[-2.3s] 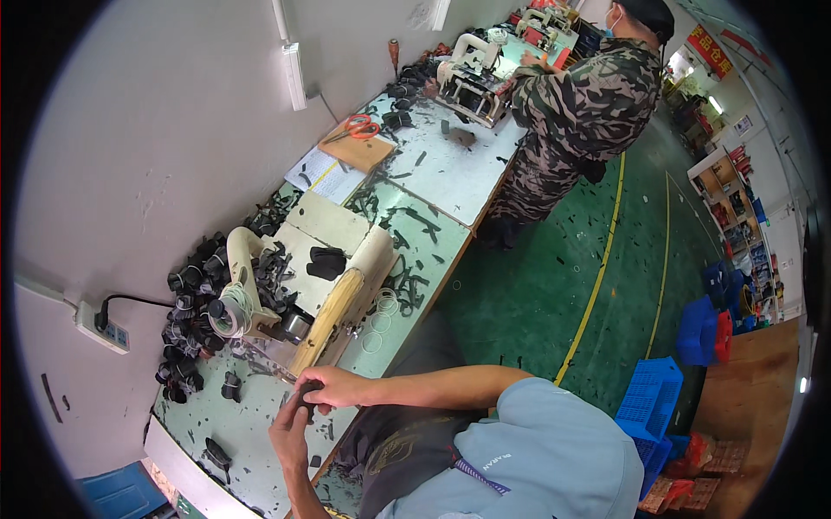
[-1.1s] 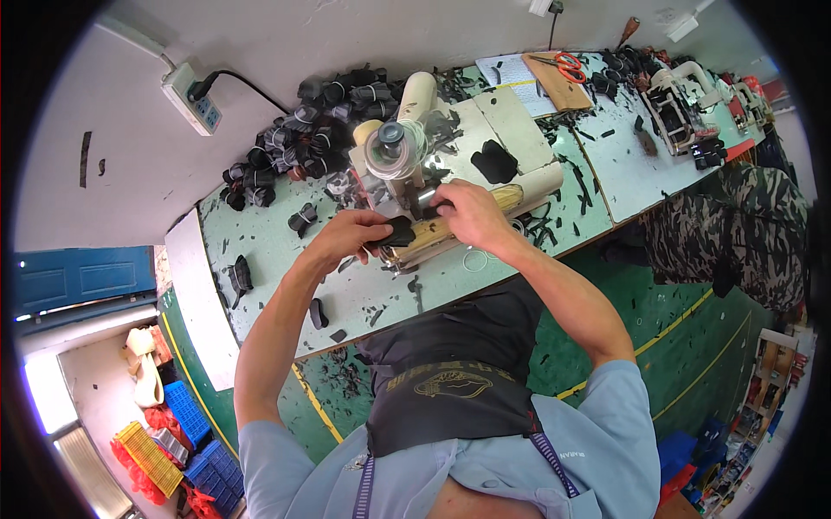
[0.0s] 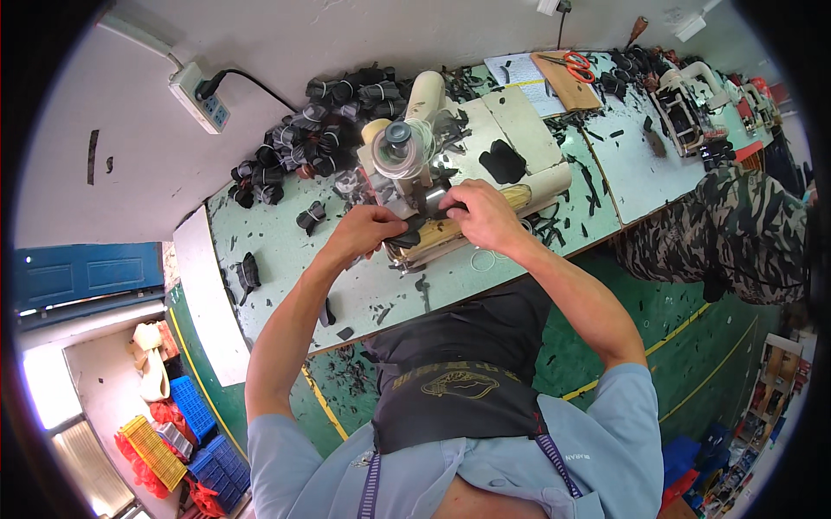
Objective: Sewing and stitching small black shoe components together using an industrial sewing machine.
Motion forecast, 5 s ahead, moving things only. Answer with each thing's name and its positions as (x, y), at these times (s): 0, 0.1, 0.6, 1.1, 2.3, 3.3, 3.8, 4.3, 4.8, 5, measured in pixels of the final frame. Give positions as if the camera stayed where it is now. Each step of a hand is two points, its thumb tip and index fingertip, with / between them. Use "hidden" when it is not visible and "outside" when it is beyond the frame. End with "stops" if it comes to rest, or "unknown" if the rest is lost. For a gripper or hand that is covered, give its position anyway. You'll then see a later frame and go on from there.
stack of black shoe pieces: (408, 232) (405, 233) (406, 229) (407, 226) (447, 203) (439, 244) (411, 239) (409, 234) (399, 239) (412, 236)
left hand: (404, 225)/(401, 231) (403, 224)/(397, 232) (398, 226)/(397, 232) (400, 222)/(399, 229) (405, 220)/(405, 216) (441, 265)/(421, 228) (407, 248)/(414, 226) (412, 219)/(407, 230) (402, 225)/(400, 227) (414, 216)/(401, 224)
right hand: (454, 213)/(448, 204) (451, 217)/(444, 211) (451, 212)/(447, 198) (449, 214)/(446, 203) (447, 210)/(444, 194) (440, 248)/(426, 236) (420, 267)/(412, 277) (442, 215)/(445, 200) (449, 218)/(447, 210) (445, 217)/(440, 207)

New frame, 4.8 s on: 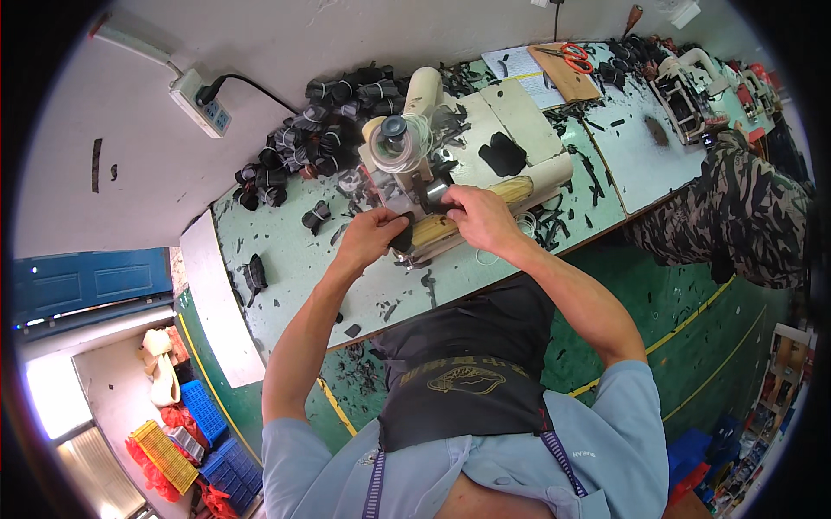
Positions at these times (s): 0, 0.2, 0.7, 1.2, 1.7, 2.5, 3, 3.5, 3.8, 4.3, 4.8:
stack of black shoe pieces: (403, 235) (416, 232) (404, 236) (409, 232) (408, 228) (416, 224) (425, 213) (438, 209) (480, 166) (479, 158) (477, 150)
left hand: (405, 221)/(404, 224) (417, 211)/(405, 220) (403, 224)/(400, 232) (405, 220)/(408, 228) (405, 218)/(406, 218) (409, 216)/(409, 212) (411, 217)/(411, 212) (412, 211)/(408, 203) (390, 227)/(386, 218) (337, 281)/(334, 275) (322, 314)/(321, 309)
right hand: (452, 213)/(450, 204) (448, 211)/(442, 201) (458, 212)/(451, 205) (458, 207)/(453, 197) (457, 209)/(451, 197) (454, 208)/(447, 196) (449, 209)/(441, 199) (449, 211)/(439, 200) (486, 185)/(480, 160) (470, 166)/(453, 147) (486, 163)/(482, 144)

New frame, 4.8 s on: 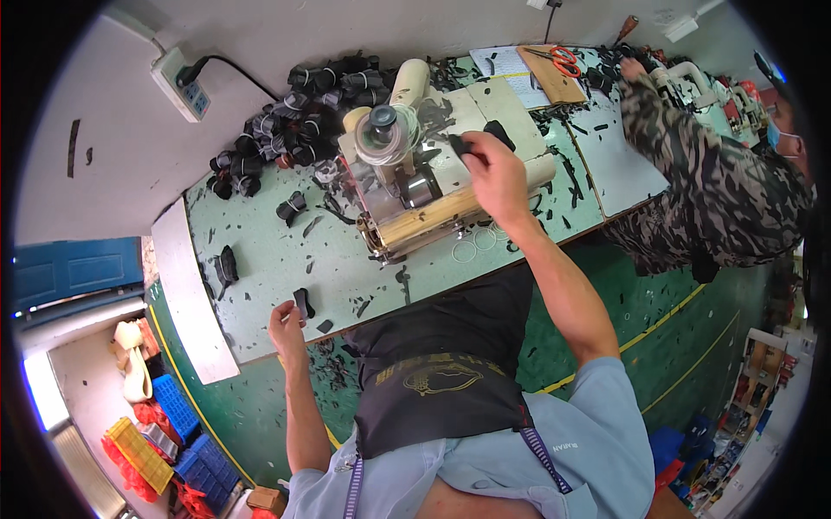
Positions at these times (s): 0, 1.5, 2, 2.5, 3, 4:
stack of black shoe pieces: (304, 305) (354, 300) (397, 296) (390, 248) (398, 220) (392, 219)
left hand: (294, 308)/(292, 303) (370, 287)/(365, 281) (380, 284)/(384, 263) (375, 234)/(379, 231) (380, 212)/(382, 219) (377, 211)/(376, 220)
right hand: (468, 158)/(465, 140) (381, 295)/(379, 270) (402, 278)/(393, 263) (404, 235)/(406, 228) (429, 198)/(425, 188) (434, 201)/(427, 192)

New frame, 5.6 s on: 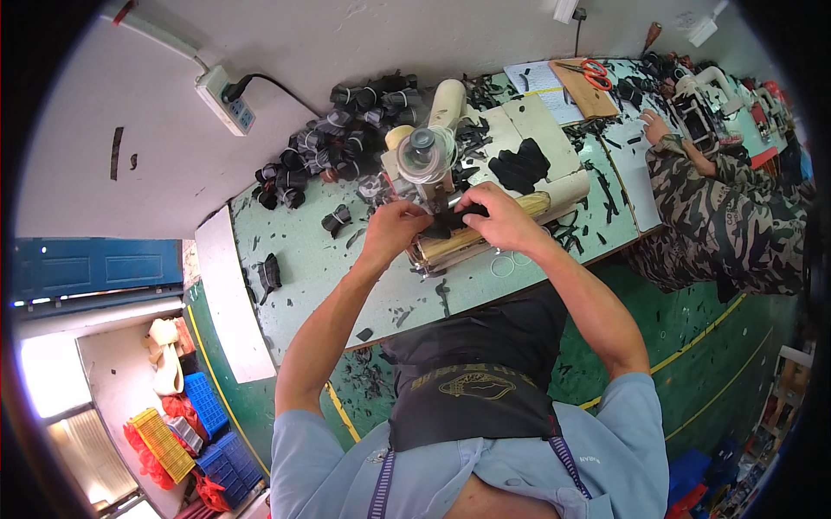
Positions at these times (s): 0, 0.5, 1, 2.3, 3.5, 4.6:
stack of black shoe pieces: (454, 218) (463, 213) (453, 241) (421, 242) (436, 233) (430, 233)
left hand: (424, 222)/(422, 223) (428, 224)/(428, 223) (452, 269)/(441, 231) (422, 229)/(421, 233) (426, 226)/(427, 222) (421, 229)/(420, 222)
right hand: (468, 220)/(462, 208) (470, 216)/(468, 203) (455, 252)/(442, 240) (472, 224)/(468, 215) (466, 218)/(460, 208) (469, 218)/(464, 206)

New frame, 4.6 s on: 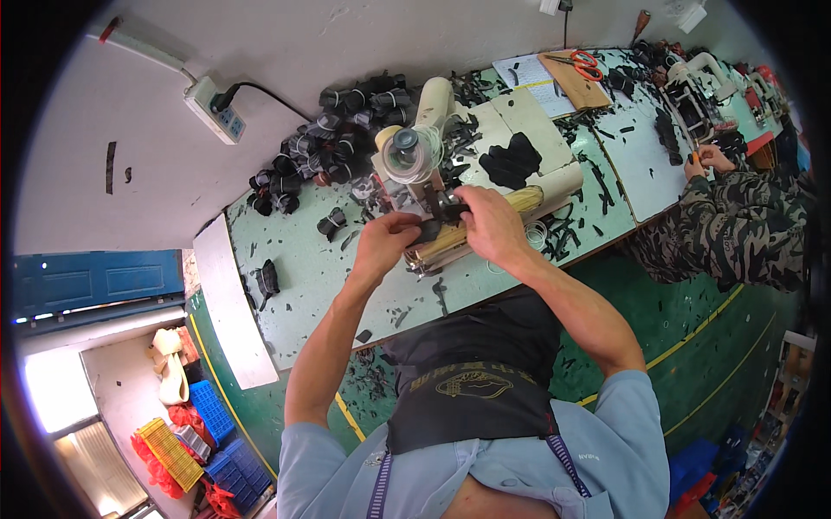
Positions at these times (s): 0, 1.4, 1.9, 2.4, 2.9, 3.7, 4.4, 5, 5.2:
stack of black shoe pieces: (426, 231) (508, 156) hidden hidden hidden hidden hidden hidden hidden
pile of black shoe pieces: (523, 154) (513, 154) (491, 178) (443, 309) (435, 311) (422, 315) (370, 291) (341, 243) (332, 235)
left hand: (416, 227)/(415, 221) (397, 246)/(392, 236) (461, 263)/(460, 254) (460, 320)/(468, 315) (467, 359)/(469, 340) (449, 330)/(443, 317) (405, 330)/(409, 271) (348, 264)/(337, 242) (285, 268)/(266, 241)
right hand: (465, 215)/(458, 203) (506, 171)/(524, 132) (488, 201)/(499, 158) (465, 298)/(462, 264) (438, 341)/(423, 332) (443, 309)/(450, 305) (437, 313)/(435, 311) (421, 347)/(416, 328) (428, 345)/(425, 330)

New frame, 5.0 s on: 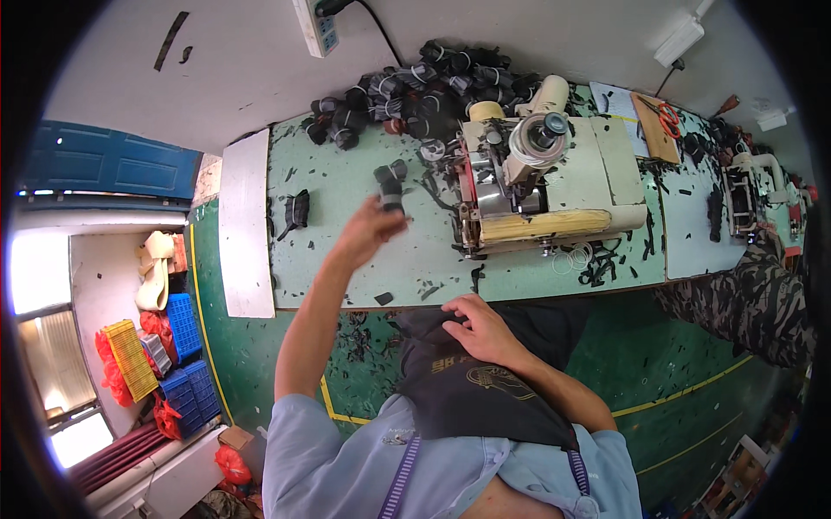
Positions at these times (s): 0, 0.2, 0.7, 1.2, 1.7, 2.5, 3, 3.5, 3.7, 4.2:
pile of black shoe pieces: (391, 197) (384, 187) (367, 162) stops
banded bundle of black shoe pieces: (297, 209) (310, 215) (342, 229) (467, 284) (468, 294) (483, 294) (437, 256) (454, 275) (454, 294) (426, 284)
left hand: (395, 221)/(386, 195) (318, 205)/(307, 171) (350, 251)/(329, 227) (468, 300)/(478, 294) (462, 320)/(476, 300) (454, 286)/(482, 284) (434, 269)/(423, 230) (460, 290)/(437, 241) (461, 298)/(450, 257) (438, 286)/(438, 274)
right hand: (447, 328)/(447, 307) (454, 328)/(454, 313) (453, 322)/(453, 310) (478, 299)/(481, 293) (474, 308)/(475, 315) (485, 272)/(492, 266) (463, 256)/(469, 250) (434, 258)/(438, 252) (433, 288)/(433, 274) (430, 272)/(444, 260)

